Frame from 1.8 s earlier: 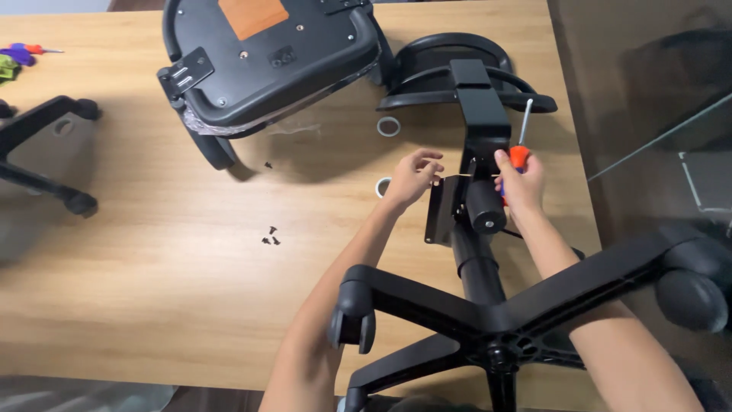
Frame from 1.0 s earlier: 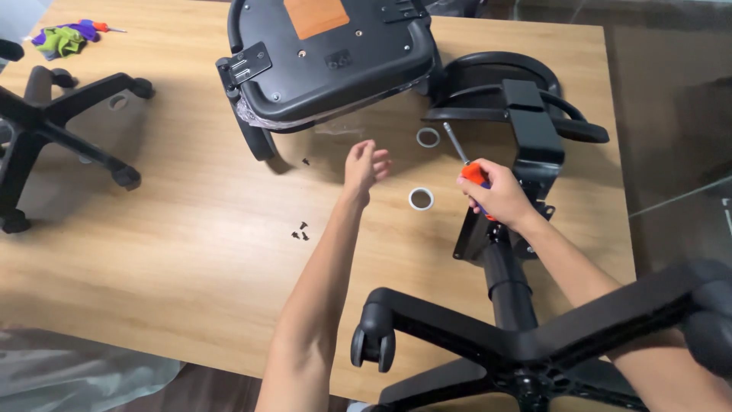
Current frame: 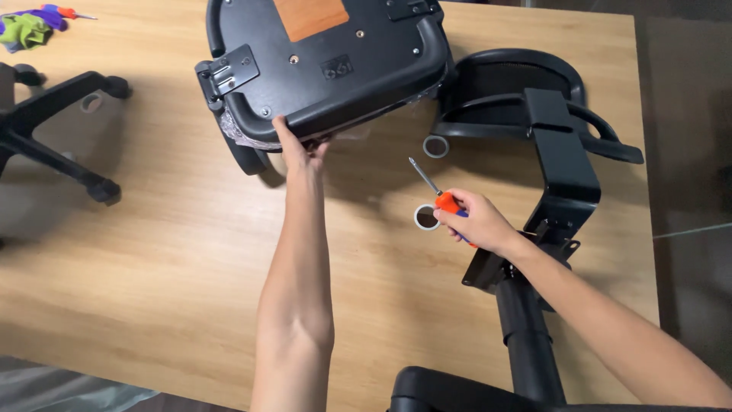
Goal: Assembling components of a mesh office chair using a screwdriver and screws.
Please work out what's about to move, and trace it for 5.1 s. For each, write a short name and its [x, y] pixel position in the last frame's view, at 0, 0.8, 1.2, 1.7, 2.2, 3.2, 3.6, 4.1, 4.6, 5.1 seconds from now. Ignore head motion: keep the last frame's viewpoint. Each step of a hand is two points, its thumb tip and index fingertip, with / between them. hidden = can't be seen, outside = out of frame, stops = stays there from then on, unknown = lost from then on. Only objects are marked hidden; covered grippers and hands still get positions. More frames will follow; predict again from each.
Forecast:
orange and blue screwdriver: [446, 204] [463, 189] [470, 183] [476, 190] [492, 199] [353, 230] [351, 228] [351, 231] [330, 258] [339, 260]
black chair seat with armrests: [326, 57] [353, 39] [365, 36] [357, 91] stops
small black screw: [308, 183] [308, 183] [308, 183] [308, 183] [308, 183] [297, 194] [297, 193] [286, 210] [259, 265] [281, 267]
left hand: [274, 115]/[300, 120] [357, 108]/[374, 114] [385, 99]/[405, 107] [374, 186]/[372, 184] [315, 203]/[314, 199] [315, 201]/[309, 201] [320, 195]/[309, 194] [301, 214]/[295, 217] [271, 265]/[267, 264] [275, 256]/[271, 254]
right hand: [435, 214]/[438, 212] [451, 198]/[452, 197] [457, 191]/[458, 190] [465, 199]/[463, 196] [484, 217]/[483, 213] [356, 239]/[358, 228] [351, 232]/[352, 221] [352, 239]/[353, 228] [331, 269]/[334, 257] [340, 270]/[342, 260]

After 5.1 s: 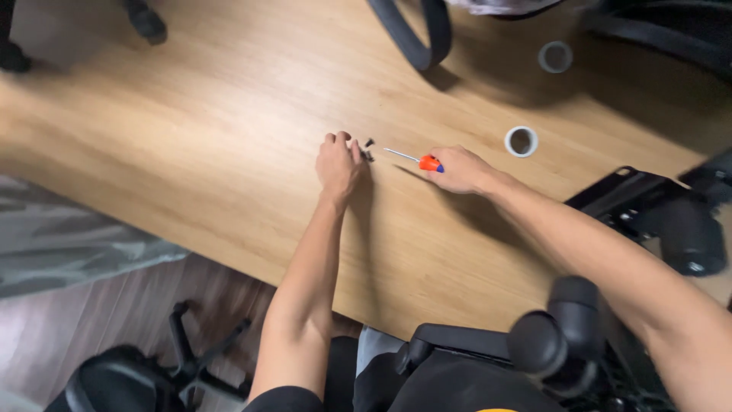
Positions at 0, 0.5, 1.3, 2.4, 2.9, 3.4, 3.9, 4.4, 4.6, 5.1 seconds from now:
orange and blue screwdriver: [428, 162] [596, 104] outside outside outside outside outside outside outside outside
small black screw: [371, 155] [391, 161] stops
black wheeled chair base with mechanism: [595, 372] [595, 372] [595, 372] [546, 342] [572, 350] [614, 366] [616, 370] [625, 373] [624, 371] [617, 366]
left hand: [356, 143]/[350, 140] [544, 26]/[536, 63] outside [667, 252]/[675, 187] [715, 197]/[707, 229] [710, 197]/[715, 219] [714, 202]/[713, 228] [727, 207]/[727, 235] [730, 208]/[728, 236] [717, 202]/[716, 234]
right hand: [429, 173]/[429, 163] [589, 128]/[606, 105] outside outside outside outside outside outside outside outside

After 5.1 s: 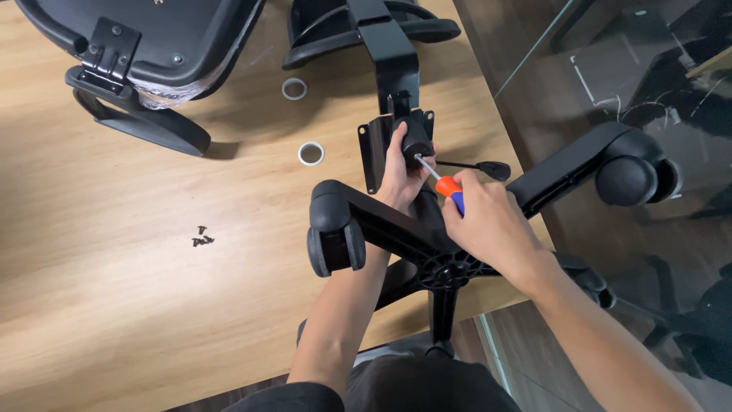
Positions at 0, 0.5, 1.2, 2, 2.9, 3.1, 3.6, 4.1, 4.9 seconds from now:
orange and blue screwdriver: [446, 185] [444, 184] [439, 188] [430, 190] [444, 197] [446, 195] [444, 193] [451, 191] [453, 192]
black wheeled chair base with mechanism: [447, 271] [445, 268] [447, 270] [437, 278] [461, 282] stops
left hand: [400, 122]/[426, 139] [398, 119]/[425, 136] [397, 121]/[422, 132] [397, 121]/[418, 131] [415, 124]/[440, 138] stops
right hand: [449, 200]/[457, 180] [446, 199]/[457, 180] [440, 196]/[451, 208] [437, 215]/[445, 204] [427, 197]/[430, 214] [430, 197]/[439, 219] [431, 199]/[449, 226] [437, 199]/[459, 227] [444, 209]/[447, 213]

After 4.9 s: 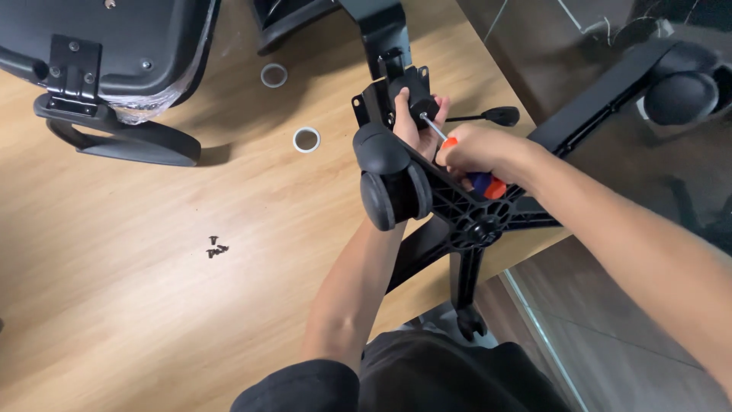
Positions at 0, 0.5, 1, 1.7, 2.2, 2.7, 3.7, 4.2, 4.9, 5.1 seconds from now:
orange and blue screwdriver: [451, 144] [448, 147] [459, 146] [459, 142] [473, 138] [473, 145] [465, 147] [466, 137] [475, 140] [478, 143]
black wheeled chair base with mechanism: [479, 227] [482, 226] [486, 223] [490, 219] [497, 220] [496, 220] [492, 216] [490, 217] [495, 223] [496, 227]
left hand: [403, 88]/[427, 96] [402, 88]/[427, 93] [402, 90]/[431, 100] [443, 121]/[457, 130] [399, 94]/[445, 104] [426, 76]/[436, 85] [432, 73]/[436, 86] [433, 72]/[436, 86] [435, 72]/[437, 86] [432, 81]/[444, 99]
right hand: [445, 163]/[449, 167] [450, 169]/[465, 181] [447, 160]/[453, 168] [461, 133]/[449, 148] [478, 142]/[467, 157] [469, 152]/[477, 170] [453, 135]/[466, 159] [451, 137]/[465, 163] [468, 157]/[485, 159] [472, 154]/[495, 175]

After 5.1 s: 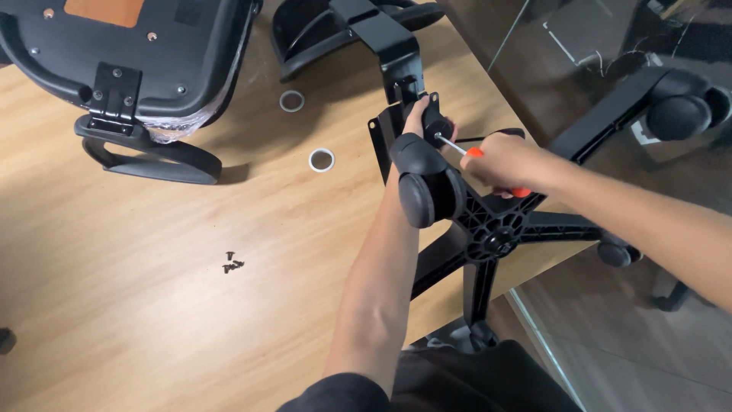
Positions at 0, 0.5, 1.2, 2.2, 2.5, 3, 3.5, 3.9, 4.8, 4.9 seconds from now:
orange and blue screwdriver: [474, 154] [473, 154] [463, 154] [463, 137] [463, 141] [468, 148] [464, 147] [467, 130] [458, 132] [457, 137]
left hand: [428, 97]/[440, 114] [438, 136]/[449, 145] [430, 134]/[441, 128] [437, 129]/[451, 133] [436, 135]/[446, 134] [437, 144]/[444, 135] [425, 135]/[442, 131] [429, 135]/[443, 130] [425, 137]/[439, 136] [428, 137]/[441, 136]
right hand: [468, 165]/[491, 185] [479, 170]/[480, 152] [473, 175]/[478, 150] [470, 165]/[492, 123] [481, 169]/[480, 148] [471, 163]/[489, 138] [493, 181]/[477, 171] [485, 140]/[503, 121] [486, 156]/[472, 149] [464, 160]/[461, 134]

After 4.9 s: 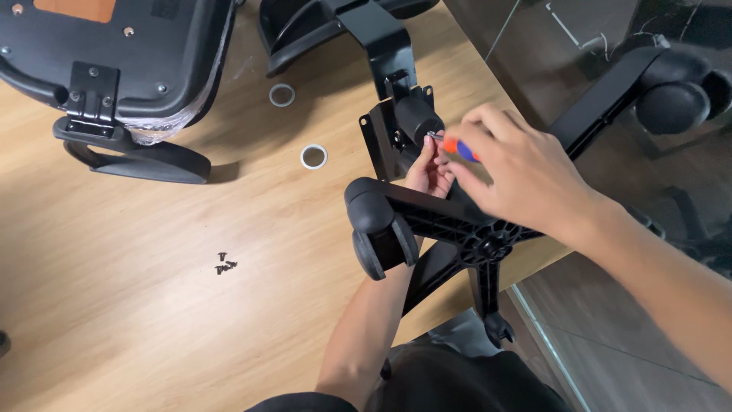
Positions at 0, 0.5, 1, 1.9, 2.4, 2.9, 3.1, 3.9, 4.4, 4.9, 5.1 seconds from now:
orange and blue screwdriver: [451, 145] [462, 131] [457, 134] [452, 135] [449, 135] [454, 128] [452, 132] [454, 132] stops
left hand: [425, 138]/[438, 137] [431, 151]/[427, 148] [434, 141]/[432, 131] [436, 143]/[426, 133] [437, 141]/[429, 132] [436, 141]/[434, 131] [440, 139]/[434, 131] [442, 140]/[435, 131] [435, 138]/[431, 130] [439, 140]/[429, 133] [439, 145]/[430, 135]
right hand: [458, 170]/[455, 142] [494, 153]/[477, 137] [465, 136]/[487, 122] [446, 148]/[463, 100] [456, 153]/[450, 124] [449, 141]/[466, 96] [452, 135]/[463, 111] [454, 126]/[478, 119] [473, 139]/[459, 125] [463, 131]/[481, 118] [473, 145]/[467, 123]

